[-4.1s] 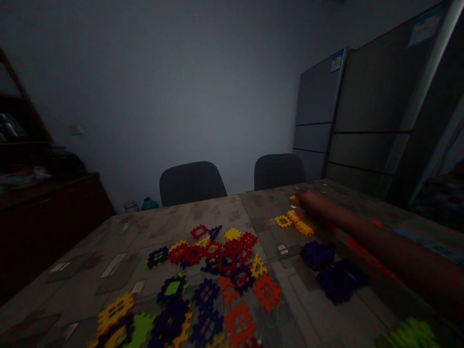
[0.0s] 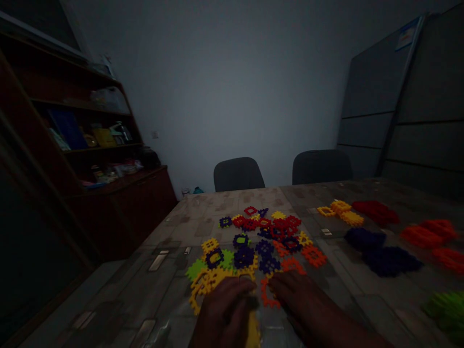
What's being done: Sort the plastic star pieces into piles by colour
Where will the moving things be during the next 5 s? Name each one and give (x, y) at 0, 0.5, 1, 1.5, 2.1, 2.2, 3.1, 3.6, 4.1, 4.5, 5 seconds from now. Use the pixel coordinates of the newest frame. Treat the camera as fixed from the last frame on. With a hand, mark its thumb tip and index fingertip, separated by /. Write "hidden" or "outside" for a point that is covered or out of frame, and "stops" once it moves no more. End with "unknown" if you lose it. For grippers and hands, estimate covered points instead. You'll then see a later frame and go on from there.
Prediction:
yellow square frame piece: hidden hidden (271, 333) (277, 345) outside outside outside outside outside outside outside
yellow square frame piece: (246, 276) (246, 276) (244, 282) (244, 288) (258, 318) (262, 323) outside outside outside outside outside
right hand: (293, 312)/(264, 288) (289, 298)/(266, 278) (281, 323)/(262, 307) unknown

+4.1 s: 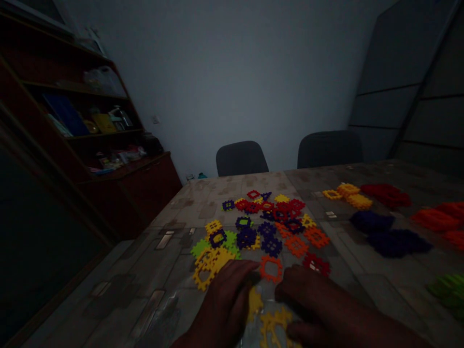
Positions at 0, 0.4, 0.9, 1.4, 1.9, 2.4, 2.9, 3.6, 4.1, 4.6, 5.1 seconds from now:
yellow square frame piece: (204, 275) (204, 275) (204, 272) (204, 269) (212, 267) (247, 304) (251, 307) (269, 318) (285, 328) (285, 333) (285, 333)
left hand: (245, 286)/(259, 268) (244, 284)/(258, 268) (219, 252)/(230, 239) (203, 279)/(215, 245) (213, 283)/(221, 251) (233, 304)/(242, 296) (244, 338)/(261, 297) outside/(270, 307) outside/(288, 312) (263, 312)/(267, 281) (222, 251)/(227, 237)
right hand: (293, 329)/(277, 302) (276, 324)/(273, 310) (277, 333)/(275, 311) (281, 335)/(268, 312) (292, 331)/(262, 297) (320, 336)/(277, 284) outside/(272, 285) (314, 304)/(298, 296) (312, 288)/(298, 287) unknown

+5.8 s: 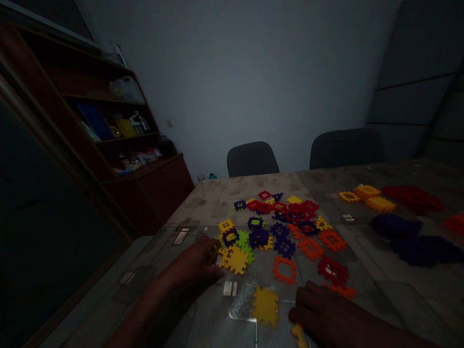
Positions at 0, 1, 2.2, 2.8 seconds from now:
yellow square frame piece: (299, 336) (299, 336) (309, 338) (298, 331)
yellow square frame piece: (299, 335) (299, 335) (309, 337) (298, 331)
yellow square frame piece: (218, 255) (300, 328) (305, 334) (294, 331)
left hand: (218, 269)/(220, 250) outside/(291, 289) (243, 265)/(246, 256) (239, 255)/(242, 250)
right hand: (300, 328)/(297, 326) (329, 307)/(309, 291) (309, 338)/(277, 297) (288, 329)/(275, 300)

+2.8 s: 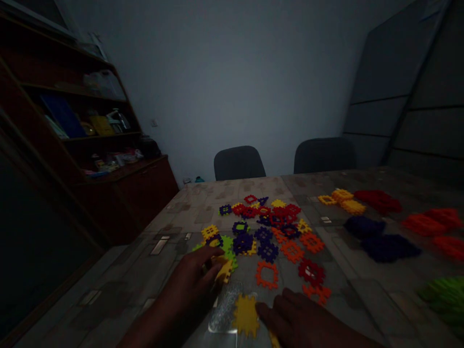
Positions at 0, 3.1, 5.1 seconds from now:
solid yellow square piece: (246, 314) hidden (252, 332)
solid yellow square piece: (223, 270) (220, 269) (263, 333)
yellow square frame piece: (275, 339) hidden (325, 199)
yellow square frame piece: (275, 339) hidden (325, 199)
yellow square frame piece: (275, 338) hidden (325, 198)
yellow square frame piece: (275, 337) hidden (325, 197)
left hand: (221, 262)/(225, 257) (208, 246)/(210, 246) (232, 288)/(247, 288)
right hand: (269, 336)/(257, 307) (310, 201)/(306, 196) (265, 332)/(252, 319)

